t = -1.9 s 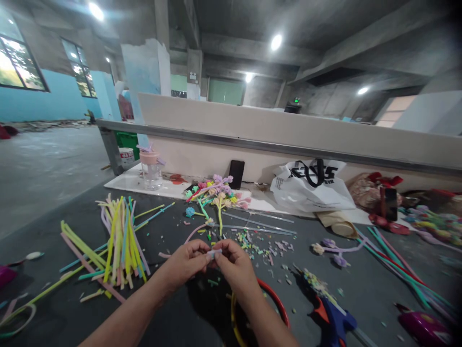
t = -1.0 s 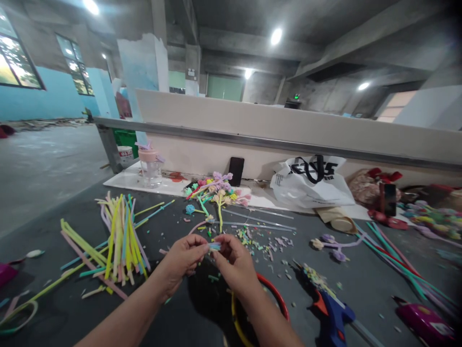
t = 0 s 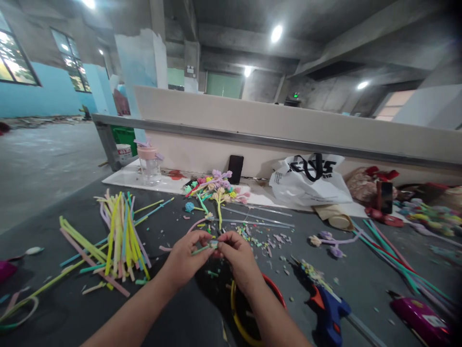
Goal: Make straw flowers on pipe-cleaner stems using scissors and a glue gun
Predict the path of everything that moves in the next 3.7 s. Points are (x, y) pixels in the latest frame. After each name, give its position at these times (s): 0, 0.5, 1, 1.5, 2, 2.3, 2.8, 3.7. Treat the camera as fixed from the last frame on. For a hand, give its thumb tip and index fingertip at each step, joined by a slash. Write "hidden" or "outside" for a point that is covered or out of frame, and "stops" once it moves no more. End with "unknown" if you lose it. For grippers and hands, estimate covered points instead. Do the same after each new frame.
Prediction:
green pipe-cleaner stem with flower bud: (205, 248) (202, 250) (211, 242) (200, 255) (210, 250) (204, 254) (206, 251) (225, 238)
left hand: (212, 249)/(212, 239) (210, 249)/(213, 251) (211, 242)/(210, 246) (210, 240)/(207, 250) (214, 247)/(206, 257) (213, 243)/(209, 253) (217, 243)/(211, 252) (221, 239)/(222, 243)
right hand: (217, 244)/(220, 242) (216, 246)/(219, 243) (226, 234)/(221, 231) (215, 244)/(216, 241) (214, 247)/(215, 245) (214, 247)/(215, 243) (226, 241)/(225, 229) (226, 240)/(227, 235)

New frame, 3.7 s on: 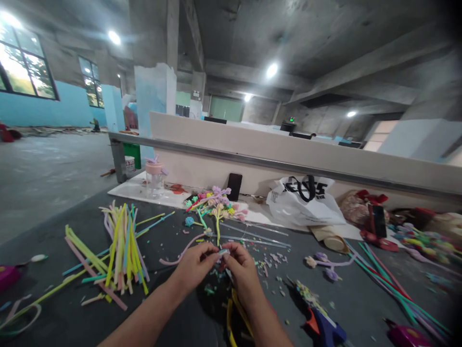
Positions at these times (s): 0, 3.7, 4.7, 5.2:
green pipe-cleaner stem with flower bud: (222, 253) (189, 278) (186, 286) (187, 292)
left hand: (219, 254)/(219, 258) (204, 235)/(201, 241) (203, 247)/(201, 254) (209, 260)/(206, 267)

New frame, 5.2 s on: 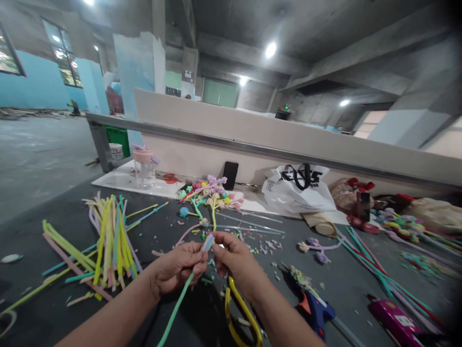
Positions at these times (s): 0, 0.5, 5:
green pipe-cleaner stem with flower bud: (185, 287) (195, 294) (202, 304)
blue glue gun with orange trigger: (315, 306) (315, 306) (275, 302)
left hand: (207, 253)/(204, 260) (216, 257)/(212, 263) (223, 267)/(218, 273)
right hand: (213, 244)/(209, 239) (217, 242)/(217, 248) (264, 318)/(260, 292)

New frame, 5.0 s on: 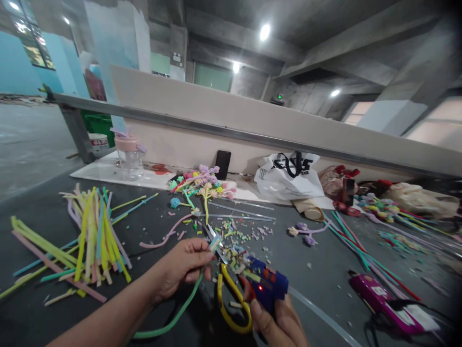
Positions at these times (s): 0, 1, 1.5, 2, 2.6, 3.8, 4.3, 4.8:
green pipe-cleaner stem with flower bud: (193, 292) (193, 285) (185, 289) (166, 268) (162, 265) (174, 271) (173, 267) (168, 271)
blue glue gun with orange trigger: (266, 283) (308, 298) (310, 285) (310, 287) stops
left hand: (215, 254)/(209, 261) (212, 254)/(205, 263) (206, 247)/(201, 254) (186, 230)/(187, 234) (181, 225)/(180, 229) (200, 236)/(194, 242) (197, 239)/(194, 244) (193, 242)/(194, 247)
right hand: (255, 300)/(252, 276) (320, 297)/(299, 291) (314, 281)/(303, 279) unknown

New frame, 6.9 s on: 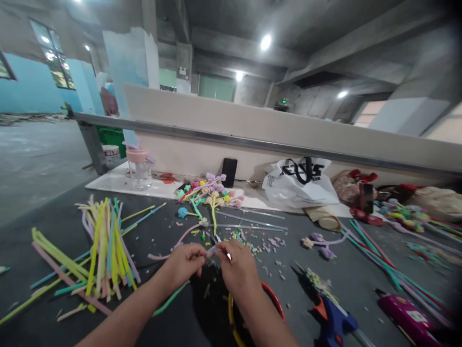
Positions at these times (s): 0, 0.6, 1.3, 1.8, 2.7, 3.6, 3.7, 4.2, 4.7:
green pipe-cleaner stem with flower bud: (184, 284) (195, 285) (196, 306) (198, 306) (193, 304) (179, 274) (178, 271) (179, 271) (180, 278)
left hand: (206, 260)/(205, 267) (210, 250)/(209, 259) (211, 253)/(214, 268) (209, 250)/(215, 269) (206, 245)/(210, 260) (181, 225)/(190, 230) (180, 225)/(190, 230) (179, 225)/(189, 230) (182, 228)/(193, 234)
right hand: (221, 250)/(216, 253) (229, 243)/(221, 237) (228, 246)/(220, 237) (224, 245)/(217, 240) (225, 244)/(219, 234) (203, 266)/(197, 265) (199, 271)/(194, 268) (217, 250)/(209, 249) (226, 264)/(220, 265)

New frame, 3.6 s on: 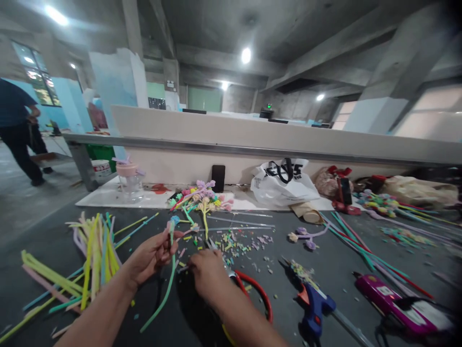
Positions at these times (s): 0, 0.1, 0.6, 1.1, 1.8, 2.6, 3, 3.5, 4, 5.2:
green pipe-cleaner stem with flower bud: (172, 277) (171, 274) (171, 274) (172, 280) (169, 277) (162, 273) (165, 273) (159, 269) (170, 277) (180, 281)
small cream straw piece: hidden hidden hidden hidden hidden hidden hidden hidden (188, 229) (193, 239)
left hand: (172, 231)/(181, 235) (171, 231)/(180, 235) (170, 231)/(180, 235) (173, 233)/(184, 238) (167, 232)/(179, 237) (158, 226)/(171, 232) (162, 228)/(173, 234) (156, 225)/(169, 231) (172, 232)/(184, 242) (189, 244)/(195, 256)
right hand: (196, 268)/(190, 268) (192, 273)/(187, 271) (208, 251)/(200, 251) (217, 263)/(212, 265) (240, 272)/(235, 276) (248, 275)/(240, 277) (237, 321)/(235, 318) (226, 285)/(218, 285) (192, 234)/(194, 232) (201, 239)/(194, 237)

